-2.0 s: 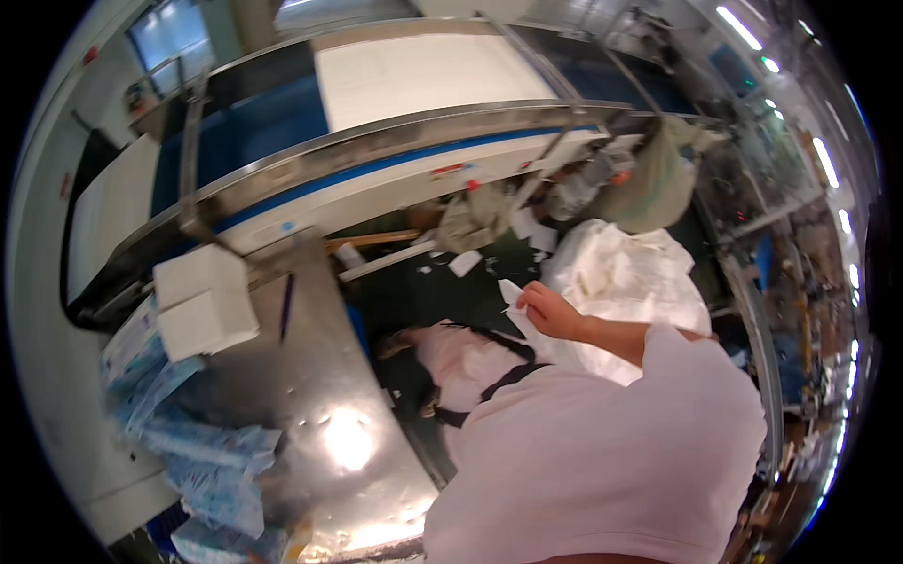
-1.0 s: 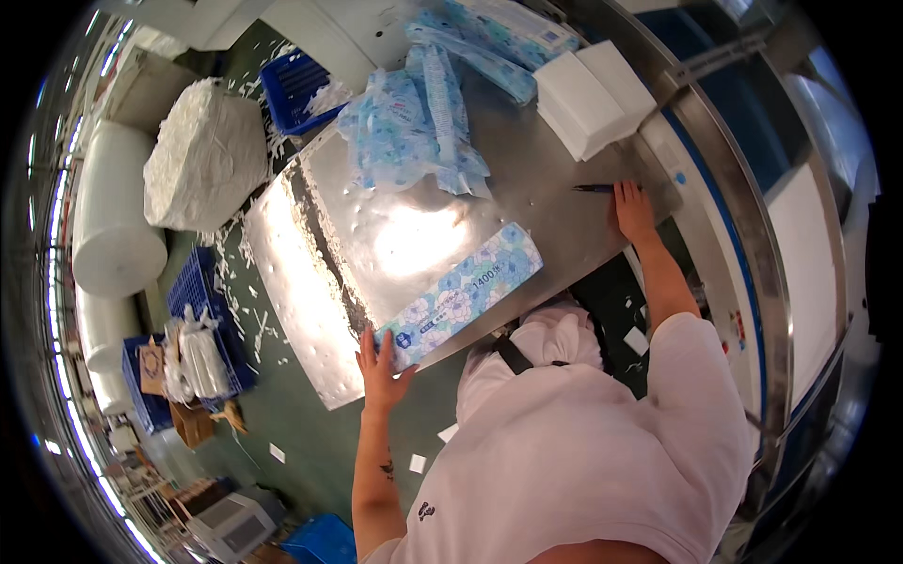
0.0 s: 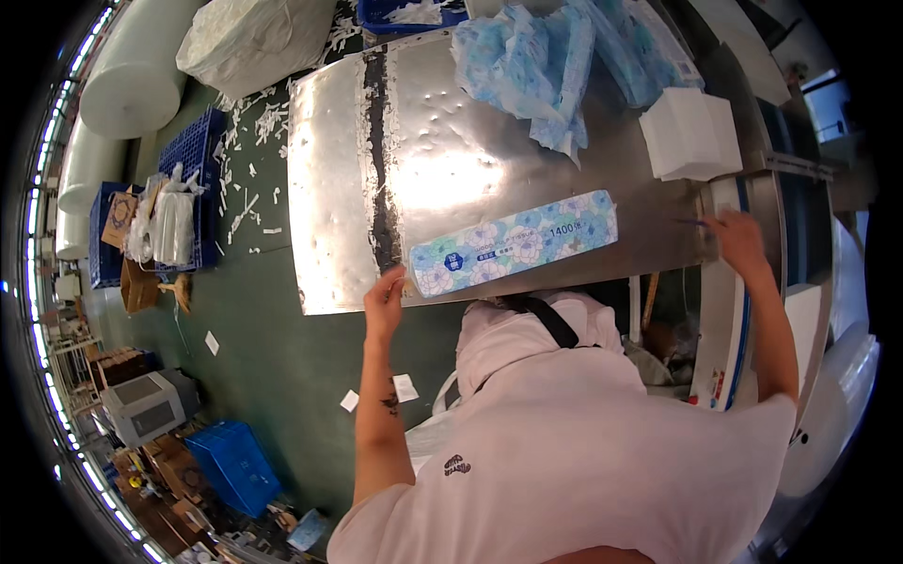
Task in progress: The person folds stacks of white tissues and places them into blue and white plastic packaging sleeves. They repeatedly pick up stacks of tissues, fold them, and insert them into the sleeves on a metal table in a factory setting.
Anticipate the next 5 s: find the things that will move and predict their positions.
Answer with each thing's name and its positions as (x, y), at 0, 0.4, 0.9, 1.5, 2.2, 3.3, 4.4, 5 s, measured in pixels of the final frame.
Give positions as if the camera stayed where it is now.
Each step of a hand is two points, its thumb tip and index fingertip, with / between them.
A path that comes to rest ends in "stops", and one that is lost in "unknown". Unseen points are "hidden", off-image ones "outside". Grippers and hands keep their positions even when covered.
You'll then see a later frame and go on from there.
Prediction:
dark slim knife: (691, 221) (677, 232) (663, 243) stops
blue floral plastic sleeve: (514, 245) (535, 247) (538, 248) (512, 229) (509, 220) (685, 170) (638, 244) (577, 238)
long white tissue stack: (514, 245) (530, 238) (539, 237) (517, 239) (503, 233) (558, 236) (528, 225) (522, 209)
left hand: (400, 281)/(398, 268) (452, 261)/(458, 234) (460, 253)/(462, 230) (481, 245)/(474, 224) (425, 214)/(419, 207) (548, 194)/(582, 167) (513, 194)/(502, 189) (464, 274)/(470, 269)
right hand: (712, 237)/(700, 224) (636, 223)/(637, 210) (498, 273)/(488, 260) (489, 276)/(493, 276) (505, 278)/(509, 278) (604, 231)/(617, 207) (587, 179)/(589, 181) (522, 298)/(513, 276)

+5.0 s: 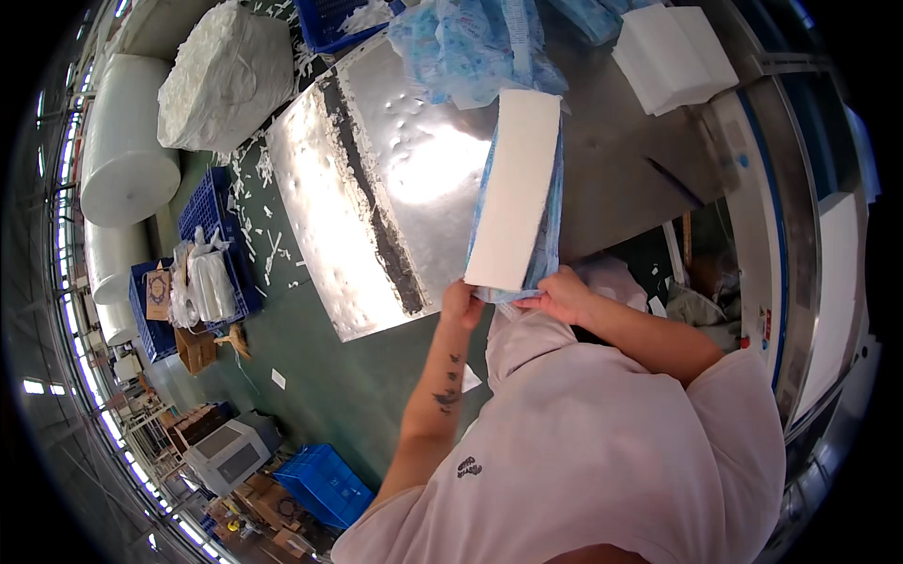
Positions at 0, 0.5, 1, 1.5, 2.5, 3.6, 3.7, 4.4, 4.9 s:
blue floral plastic sleeve: (546, 233) (476, 261) (531, 267) stops
long white tissue stack: (514, 190) (458, 232) (474, 247) (469, 234) (371, 276) (446, 226) (446, 226) (445, 225) (467, 221)
left hand: (474, 271)/(480, 264) (375, 277)/(379, 268) (396, 285)/(384, 277) (435, 296)/(424, 280) (376, 280)/(373, 248) (380, 246)/(381, 262) (379, 244)/(378, 260) (517, 178)/(525, 154) (533, 159)/(533, 143)
right hand: (533, 284)/(521, 262) (563, 166)/(560, 174) (555, 199)/(558, 196) (542, 234)/(539, 187) (399, 347)/(352, 300) (504, 200)/(513, 188) (508, 195)/(514, 190) (532, 189)/(526, 184) (557, 185)/(554, 187)

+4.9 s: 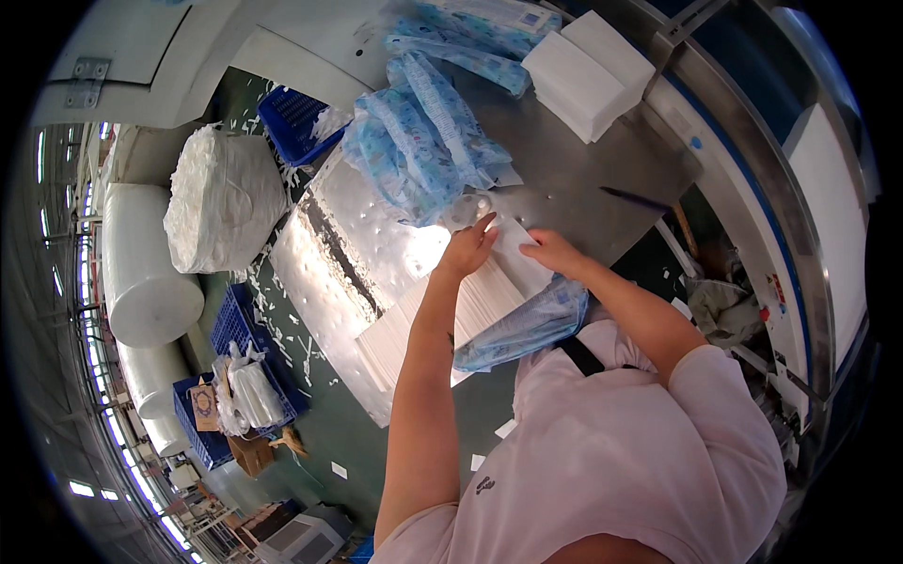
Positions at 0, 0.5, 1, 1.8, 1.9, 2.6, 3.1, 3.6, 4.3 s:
long white tissue stack: (451, 305) (454, 299) (457, 301) (439, 314) (438, 311) (431, 321) (428, 323) (405, 323) (644, 144)
loose white tissue sheet: (519, 254) (516, 251) (537, 121) (525, 136) stops
left hand: (493, 231)/(491, 215) (487, 248)/(485, 221) (488, 252)/(486, 249) (454, 269)/(446, 258) (400, 306)/(387, 299) (366, 356)/(384, 366) (381, 337)/(391, 342) (405, 371)/(384, 359) (481, 268)/(453, 239)
right hand: (521, 247)/(521, 249) (522, 246)/(521, 250) (547, 170)/(551, 158) (500, 266)/(498, 260) (495, 263)/(497, 266) (493, 262)/(499, 257) (477, 268)/(490, 260) (476, 303)/(467, 257) (717, 180)/(730, 86)

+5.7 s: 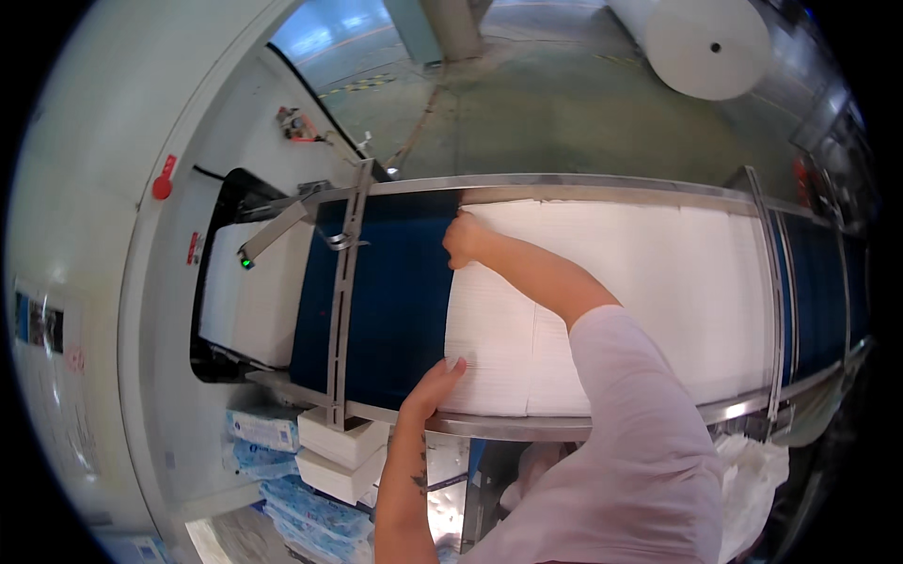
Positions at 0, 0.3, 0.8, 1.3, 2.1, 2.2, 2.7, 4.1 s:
long white tissue stack: (494, 310) (543, 308) (501, 371) stops
blue floral plastic sleeve with white label: (264, 429) (264, 429) (264, 429) (264, 429) (264, 429) (264, 429) (266, 429) outside
long white tissue stack: (264, 429) (264, 429) (264, 429) (264, 429) (264, 429) (264, 429) (266, 429) outside
loose white tissue sheet: (354, 485) (354, 485) (354, 485) (354, 485) (404, 518) (453, 512) (651, 530) hidden
left hand: (469, 359)/(460, 363) (522, 369)/(505, 362) (446, 523)/(433, 516) outside (314, 492)/(303, 484) (298, 464)/(284, 447) (282, 441)/(277, 409) outside
right hand: (457, 263)/(463, 249) (490, 259)/(498, 244) (520, 312)/(496, 293) (427, 533)/(418, 528) (436, 511)/(422, 506) (495, 506)/(478, 502) (670, 528)/(668, 518) (660, 539)/(670, 528)

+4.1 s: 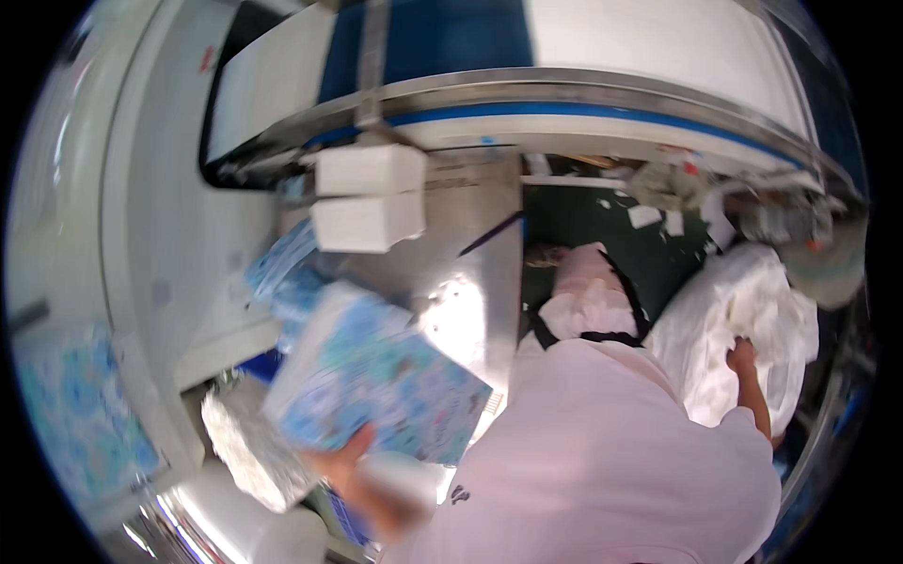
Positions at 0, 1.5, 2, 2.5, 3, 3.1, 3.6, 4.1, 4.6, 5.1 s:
dark slim knife: (491, 233) (491, 233) (491, 233) (479, 223) (467, 213) (428, 255) (458, 225) (469, 209) stops
blue floral plastic sleeve with white label: (378, 384) (441, 400) (441, 400) (441, 400) (443, 378) (445, 382) (441, 379) (442, 380) (452, 387) (461, 395)
long white tissue stack: (378, 384) (441, 400) (441, 400) (441, 400) (443, 378) (445, 382) (441, 379) (442, 381) (451, 389) (464, 396)
left hand: (368, 428)/(294, 405) (347, 246)/(363, 214) (337, 239)/(350, 219) (439, 372)/(402, 372) (484, 439)/(431, 447) (486, 441)/(433, 450) (476, 418)/(450, 423) (433, 427)/(425, 423) (448, 419)/(430, 415) (440, 440)/(435, 439)

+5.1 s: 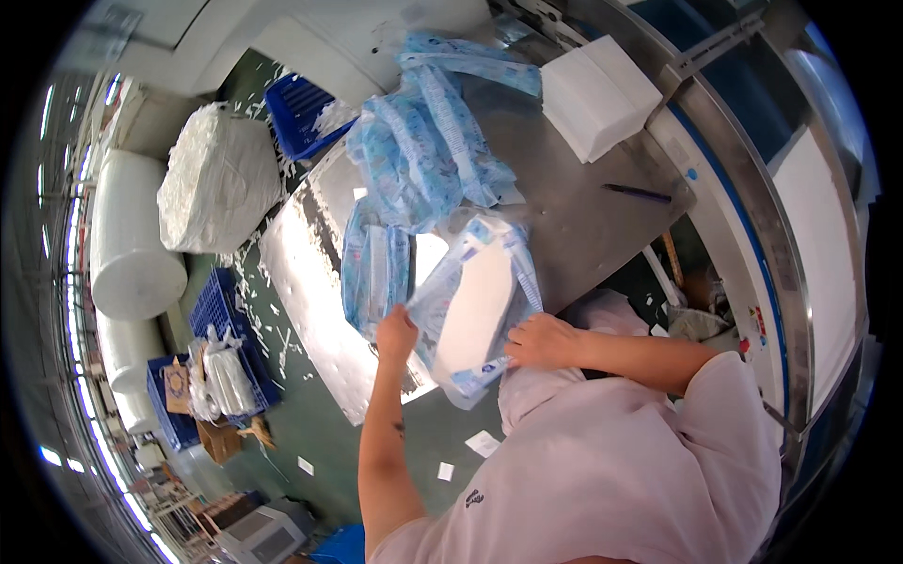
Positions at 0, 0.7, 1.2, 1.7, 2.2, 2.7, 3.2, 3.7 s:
blue floral plastic sleeve with white label: (473, 303) (499, 244) (511, 240) (522, 322) (516, 328) (548, 293) (524, 302) (491, 254)
long white tissue stack: (476, 306) (505, 288) (510, 280) (500, 300) (502, 295) (527, 257) (500, 277) (511, 289)
left hand: (406, 321)/(402, 316) (472, 296)/(477, 251) (468, 280)/(491, 237) (489, 222)/(492, 232) (460, 353)/(462, 358) (474, 340)/(481, 332) (432, 343)/(424, 333) (449, 335)/(437, 332)
right hand: (517, 357)/(522, 348) (536, 280)/(549, 256) (551, 275)/(564, 274) (551, 225)/(554, 238) (543, 256)/(549, 244) (522, 337)/(507, 326) (557, 259)/(561, 251) (566, 241)/(566, 212)

